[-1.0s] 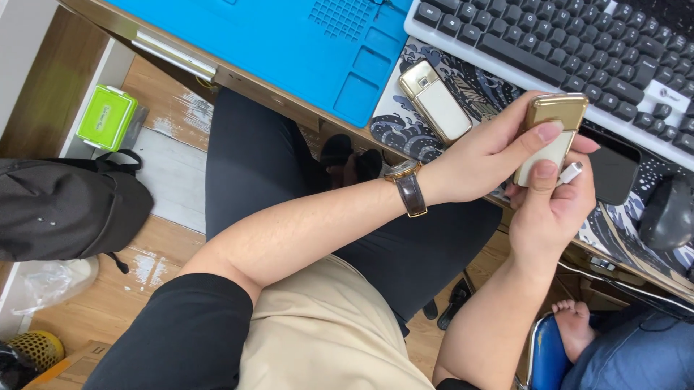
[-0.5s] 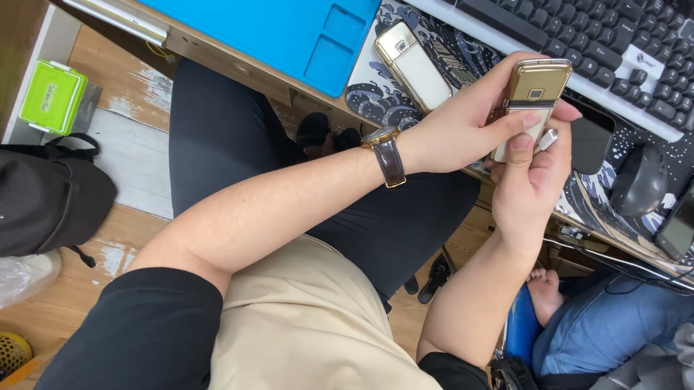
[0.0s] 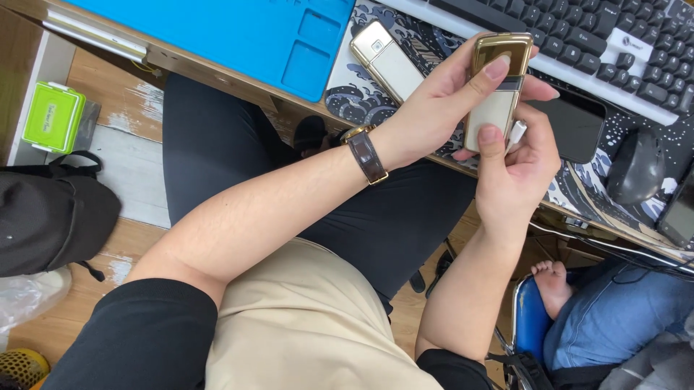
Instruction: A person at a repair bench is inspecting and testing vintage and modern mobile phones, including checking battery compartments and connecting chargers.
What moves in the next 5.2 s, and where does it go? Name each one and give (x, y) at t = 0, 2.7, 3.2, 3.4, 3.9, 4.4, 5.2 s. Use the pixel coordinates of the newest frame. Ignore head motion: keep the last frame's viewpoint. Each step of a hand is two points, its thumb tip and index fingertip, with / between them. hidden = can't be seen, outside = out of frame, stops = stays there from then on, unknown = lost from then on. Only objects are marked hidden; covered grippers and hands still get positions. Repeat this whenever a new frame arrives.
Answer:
gold and white slider phone: (387, 63) (387, 63) (397, 73) (385, 69) (443, 117) (455, 112) (449, 51)
white and gold phone back cover: (398, 74) (398, 74) (409, 84) (400, 79) hidden hidden (455, 101)
white charging cable: (516, 133) hidden (512, 148) (519, 139) (496, 139) (494, 138) (490, 112)
right hand: (489, 123)/(498, 109) (537, 126)/(519, 125) (492, 128)/(488, 144) (493, 123)/(493, 133) (463, 124)/(476, 117) (463, 123)/(470, 110) (453, 93)/(480, 87)

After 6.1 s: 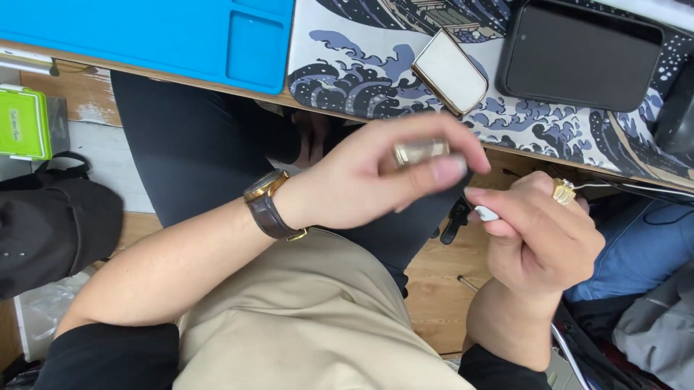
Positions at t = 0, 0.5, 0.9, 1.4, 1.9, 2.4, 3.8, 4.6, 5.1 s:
gold and white slider phone: (423, 155) (396, 121) (390, 113) (389, 112) (397, 110) (411, 108) (483, 74) (476, 65) (488, 79)
white charging cable: (486, 213) (433, 198) (436, 191) (444, 188) (446, 186) (441, 179) (480, 148) (474, 157) (470, 167)
left hand: (447, 163)/(474, 163) (365, 45)/(416, 88) (363, 43)/(403, 75) (369, 45)/(411, 71) (361, 44)/(424, 72) (387, 84)/(456, 93) (482, 83)/outside (476, 65)/(479, 16) (478, 80)/(495, 54)
right hand: (480, 220)/(472, 191) (435, 205)/(448, 187) (434, 196)/(447, 182) (443, 193)/(457, 176) (461, 184)/(447, 184) (452, 170)/(436, 182) (498, 104)/(486, 81) (502, 91)/(478, 95) (501, 100)/(469, 94)

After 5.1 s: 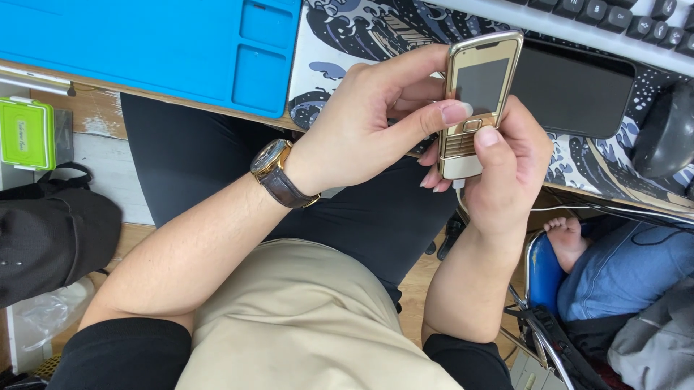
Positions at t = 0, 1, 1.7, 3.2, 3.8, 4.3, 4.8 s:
gold and white slider phone: (477, 104) (473, 106) (473, 106) (462, 110) (476, 107) stops
left hand: (463, 108)/(478, 85) (459, 109)/(470, 80) (459, 109)/(469, 81) (432, 47)/(455, 84) (460, 122)/(476, 94) (455, 111)/(477, 35) (456, 111)/(481, 34)
right hand: (485, 125)/(458, 118) (480, 125)/(454, 117) (480, 125)/(452, 117) (471, 125)/(450, 128) (482, 124)/(455, 118) (480, 125)/(458, 119) (475, 127)/(457, 117)

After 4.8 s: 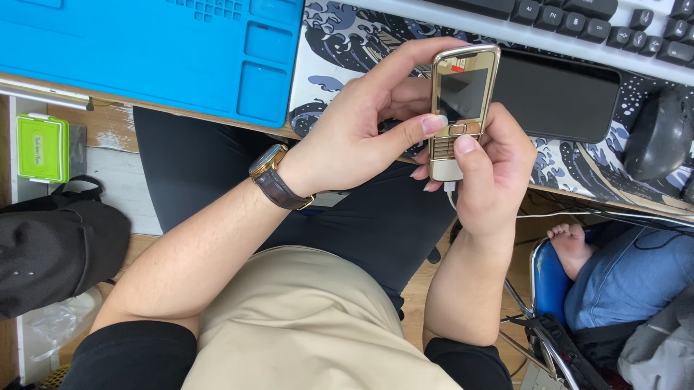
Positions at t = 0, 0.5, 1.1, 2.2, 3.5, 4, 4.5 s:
gold and white slider phone: (461, 112) (450, 121) (446, 127) (471, 119) (458, 110) (441, 63) (436, 53)
white charging cable: (449, 187) (458, 194) (460, 198) (464, 194) (455, 185) (459, 151) (464, 140)
left hand: (443, 119)/(462, 49) (459, 142)/(447, 81) (424, 74)/(423, 103) (448, 120)/(469, 105) (453, 126)/(463, 88) (441, 74)/(448, 17) (429, 63)/(431, 12)
right hand: (461, 134)/(447, 125) (458, 139)/(449, 144) (455, 143)/(449, 148) (487, 136)/(457, 129) (489, 124)/(450, 126) (459, 141)/(446, 152) (463, 138)/(455, 140)

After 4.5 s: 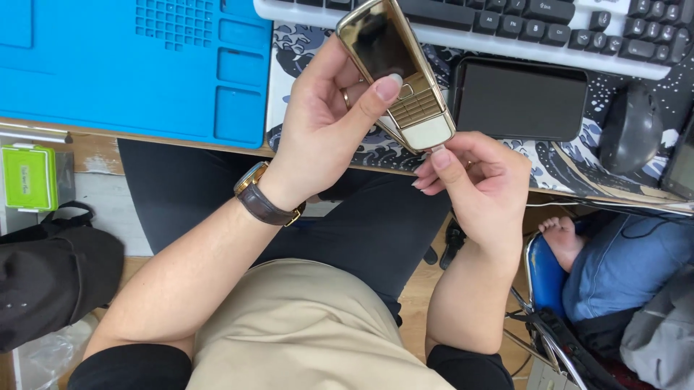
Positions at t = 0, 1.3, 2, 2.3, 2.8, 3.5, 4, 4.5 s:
gold and white slider phone: (397, 74) (409, 80) (414, 89) (412, 90) (314, 150) (285, 125) (322, 101) (321, 99)
white charging cable: (437, 151) (433, 165) (421, 176) (424, 176) (436, 201) hidden hidden (597, 261)
black Samsung smartphone: (682, 165) (682, 165) (682, 165) (682, 165) (682, 165) hidden hidden (485, 184)
left hand: (390, 84)/(390, 36) (414, 124)/(402, 51) (420, 130)/(414, 73) (420, 135)/(404, 61) (328, 168)/(319, 139) (298, 141)/(285, 119) (331, 128)/(284, 93) (561, 229)/(553, 214)
right hand: (436, 149)/(428, 151) (436, 158)/(415, 163) (418, 174)/(409, 182) (422, 172)/(413, 181) (435, 202)/(430, 192) (689, 181)/(638, 207) unknown

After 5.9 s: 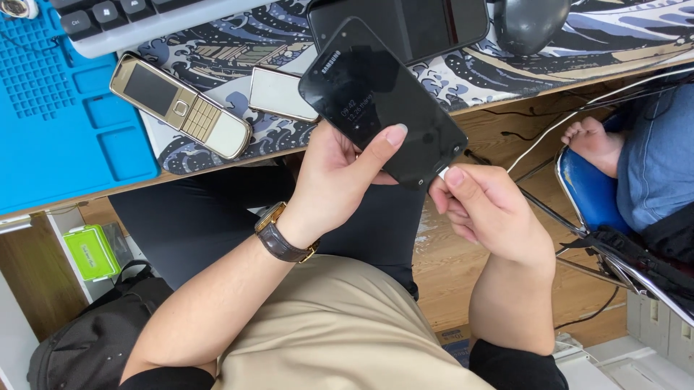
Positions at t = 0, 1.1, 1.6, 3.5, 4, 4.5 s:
gold and white slider phone: (181, 106) (181, 106) (181, 106) (181, 106) (196, 122) (299, 179)
white charging cable: (445, 173) (416, 220) (416, 222) hidden (518, 147) (385, 189)
black Samsung smartphone: (383, 104) (405, 132) (406, 134) hidden hidden hidden
left hand: (399, 133)/(402, 130) (333, 92)/(417, 126) (331, 92)/(418, 128) (37, 125)/(38, 111) (202, 155)/(183, 89) (325, 205)/(316, 145)
right hand: (451, 171)/(444, 212) (423, 210)/(424, 199) (424, 212)/(422, 199) unknown

